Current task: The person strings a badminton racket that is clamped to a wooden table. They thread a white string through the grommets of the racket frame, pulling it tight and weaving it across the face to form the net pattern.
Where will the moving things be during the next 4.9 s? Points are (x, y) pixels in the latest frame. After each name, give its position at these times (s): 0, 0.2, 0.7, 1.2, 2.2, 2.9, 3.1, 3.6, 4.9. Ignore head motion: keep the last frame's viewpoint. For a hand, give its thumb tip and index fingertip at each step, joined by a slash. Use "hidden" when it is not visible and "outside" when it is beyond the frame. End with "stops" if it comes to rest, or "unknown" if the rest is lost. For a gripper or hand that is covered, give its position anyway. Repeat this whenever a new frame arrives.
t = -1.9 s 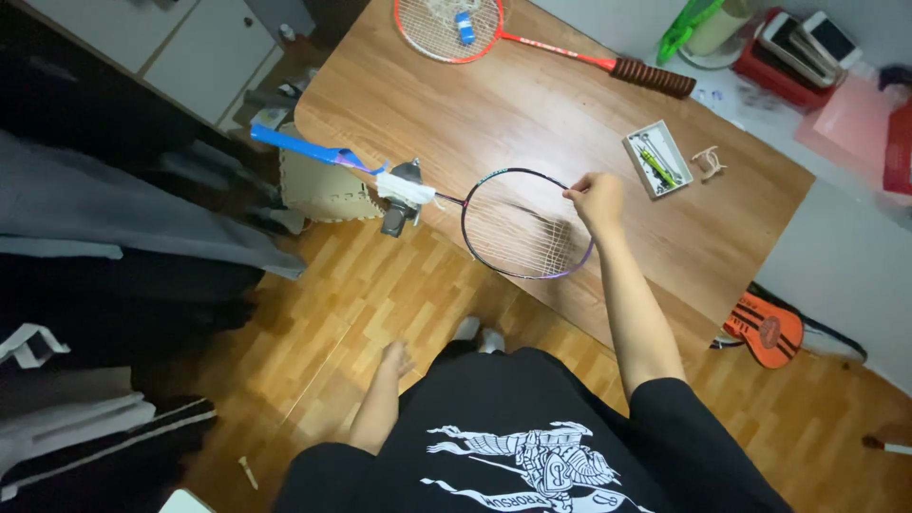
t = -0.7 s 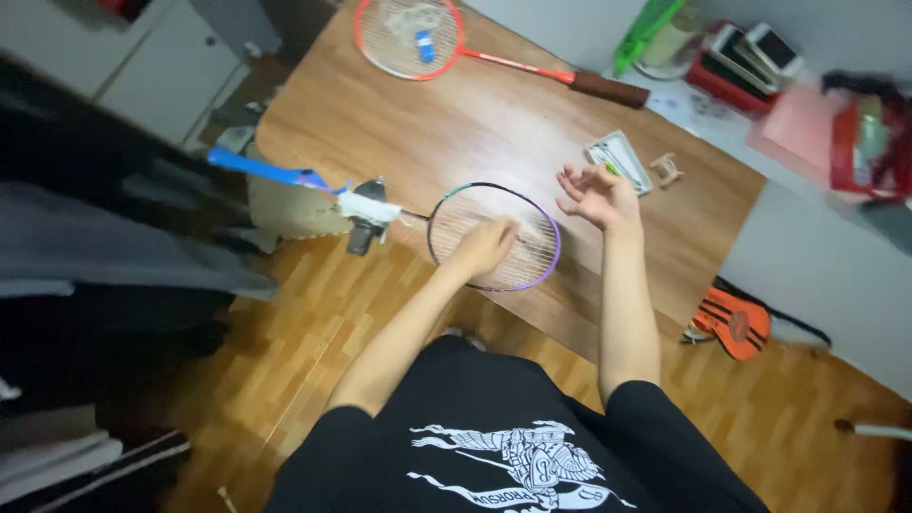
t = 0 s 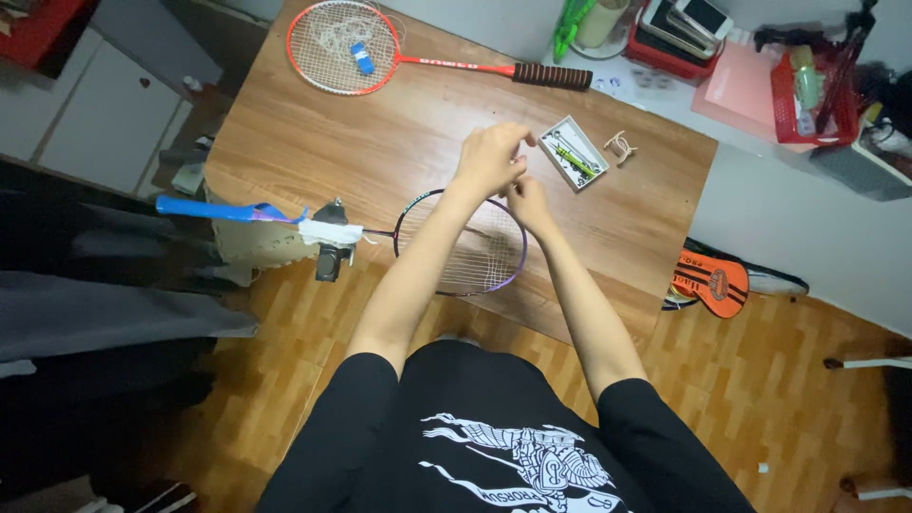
white racket string: (516, 168) (514, 162) (533, 138) (497, 108) (445, 120) (490, 154) (496, 169) (446, 148) (547, 46)
left hand: (520, 156)/(527, 144) (515, 158)/(525, 147) (503, 190)/(512, 158) (501, 120)/(508, 105) (476, 92)/(492, 86) (504, 103)/(520, 111) (497, 82)/(505, 75) (495, 96)/(514, 106) (466, 158)/(474, 141)
right hand: (505, 182)/(502, 179) (507, 177)/(505, 178) (570, 108)/(566, 109) (501, 179)/(521, 148) (490, 181)/(483, 182) (509, 158)/(506, 133) (511, 136)/(507, 146) (513, 130)/(515, 104) (577, 28)/(561, 59)

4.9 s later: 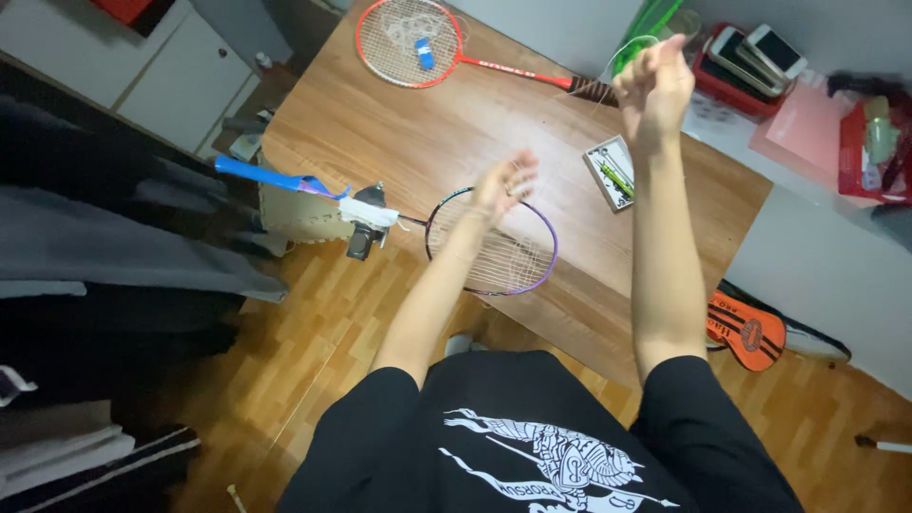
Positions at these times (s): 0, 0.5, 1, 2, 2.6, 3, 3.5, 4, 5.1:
white racket string: (624, 64) (619, 91) (603, 131) (728, 67) (594, 74) (617, 89) (657, 76) (564, 132) (537, 285)
left hand: (521, 163)/(531, 148) (541, 165)/(545, 173) (589, 140)/(597, 150) (572, 195)/(578, 191) (565, 94)/(573, 89) (503, 159)/(503, 152) (559, 137)/(569, 140) (548, 110)/(551, 99) (508, 313)/(501, 327)
right hand: (658, 50)/(636, 78) (659, 74)/(641, 88) (560, 183)/(555, 179) outside (604, 109)/(590, 122) (743, 2)/(730, 17) (705, 54)/(723, 24) (563, 151)/(554, 167) (541, 278)/(537, 277)

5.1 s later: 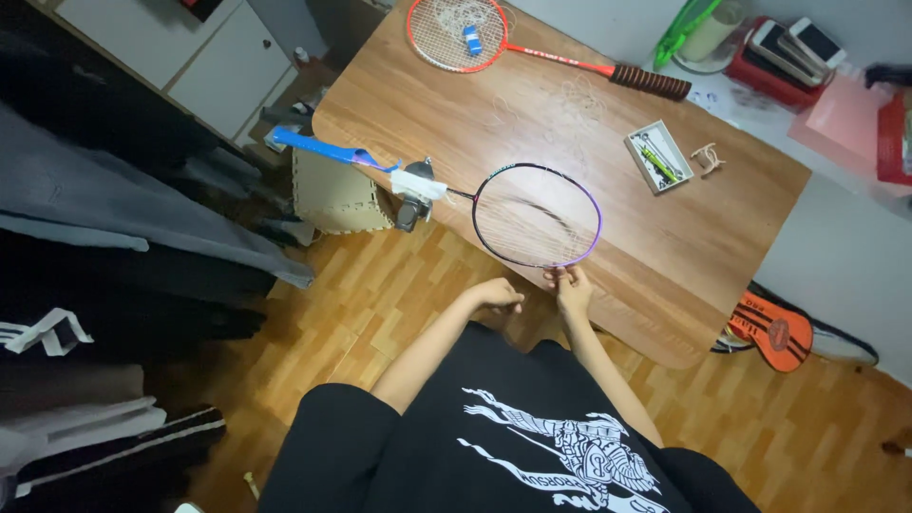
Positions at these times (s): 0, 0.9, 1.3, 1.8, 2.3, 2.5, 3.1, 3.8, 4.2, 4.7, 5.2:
white racket string: (556, 271) (562, 285) (549, 296) (582, 310) (556, 347) (562, 336) (529, 335) (548, 351) (533, 343) (566, 341) (550, 337)
left hand: (525, 299)/(518, 312) (512, 301)/(516, 310) (517, 307)/(523, 314) (529, 296)/(537, 302) (556, 297)/(563, 306) (555, 359)/(550, 369) (496, 336)/(488, 343) (565, 297)/(567, 297) (499, 382)/(495, 386) (549, 335)/(554, 325) (534, 323)/(521, 335)
right hand: (560, 264)/(555, 263) (566, 280)/(562, 280) (574, 286)/(566, 285) (619, 345)/(608, 341) (597, 370)/(590, 376) (577, 352)/(587, 346) (582, 308)/(571, 310) (551, 374)/(549, 381) (586, 316)/(564, 309) (643, 426)/(629, 438) (593, 339)/(581, 332)

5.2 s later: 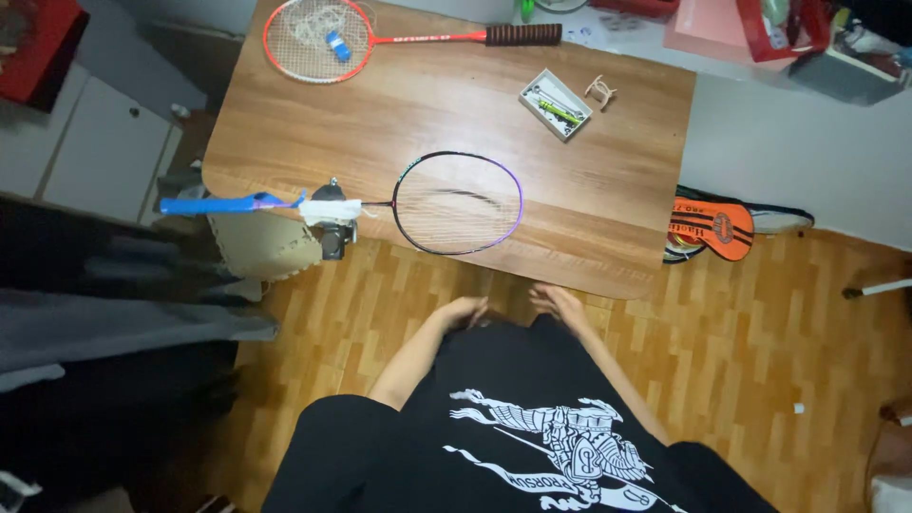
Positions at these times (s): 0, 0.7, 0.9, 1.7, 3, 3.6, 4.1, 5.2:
white racket string: (510, 302) (518, 292) (525, 294) (471, 299) (503, 287) (471, 277) (491, 286) (485, 156)
left hand: (492, 294)/(483, 310) (416, 307)/(422, 305) (484, 283)/(489, 274) (405, 312)/(412, 316) (418, 335)/(421, 343) (466, 277)/(470, 284) (484, 307)/(487, 311) (385, 393)/(385, 398)
right hand: (549, 290)/(537, 287) (540, 307)/(539, 316) (576, 357)/(581, 363) (501, 260)/(492, 267) (523, 306)/(526, 312) (483, 298)/(477, 284) (493, 290)/(496, 307) (487, 153)/(490, 147)

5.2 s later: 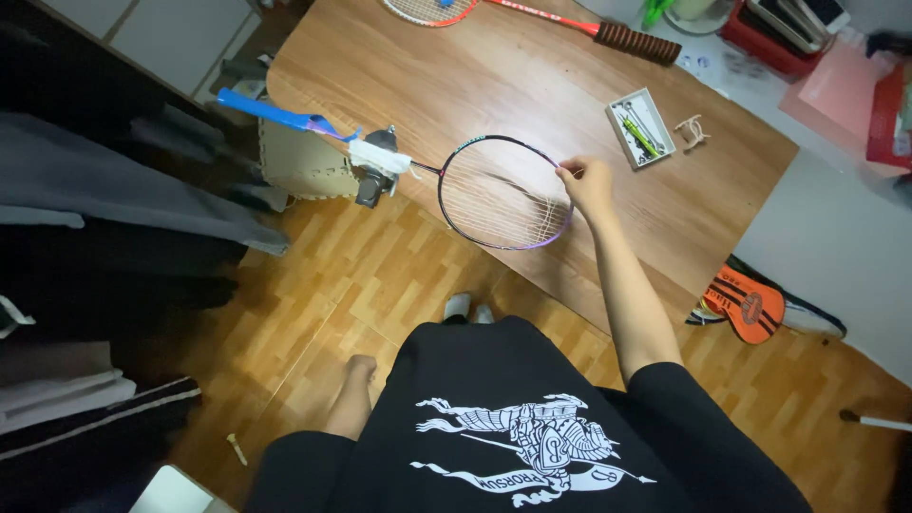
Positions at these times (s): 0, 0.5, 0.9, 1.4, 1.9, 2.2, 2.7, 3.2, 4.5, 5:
white racket string: (556, 171) (564, 175) (602, 139) (586, 128) (604, 91) (712, 70) (781, 129) (621, 147) (522, 163) (520, 171)
left hand: (376, 362)/(374, 366) (477, 295)/(476, 305) (564, 152)/(564, 137) (567, 117)/(566, 118) (614, 79)/(609, 77) (578, 153)/(576, 150) (583, 173)/(592, 164) (572, 145)/(578, 148) (522, 160)/(524, 150) (517, 166)/(518, 161)
right hand: (559, 168)/(563, 163) (602, 136)/(600, 141) (658, 105)/(644, 118) (605, 148)/(601, 141) (634, 79)/(618, 91) (742, 47)/(713, 68) outside (660, 156)/(655, 144) (526, 138)/(526, 146) (517, 144)/(522, 147)

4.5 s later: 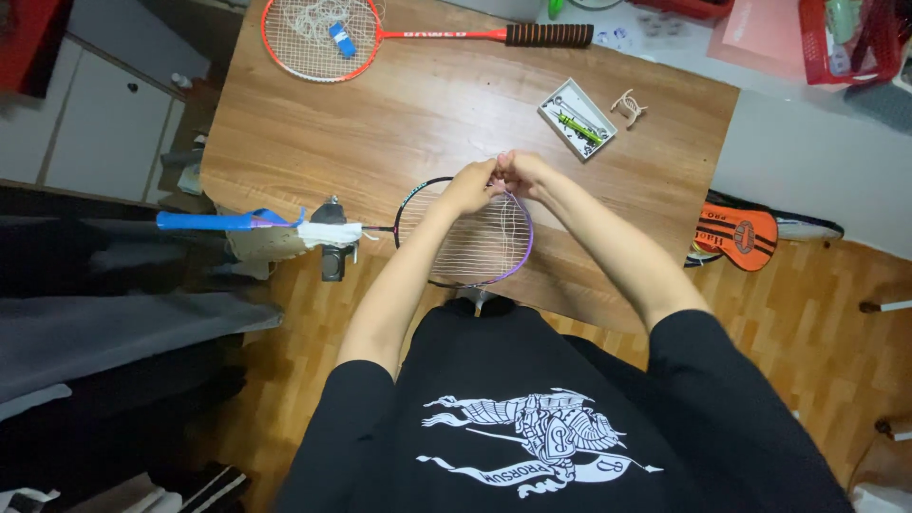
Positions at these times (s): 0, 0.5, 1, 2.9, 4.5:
white racket string: (500, 185) (501, 193) (640, 89) (706, 85) (616, 86)
left hand: (501, 187)/(499, 176) (497, 192)/(496, 187) (523, 177)/(524, 182) (532, 186)/(534, 190) (573, 110)/(582, 100)
right hand: (497, 155)/(499, 164) (490, 163)/(495, 166) outside outside/(798, 1) (603, 84)/(584, 95)

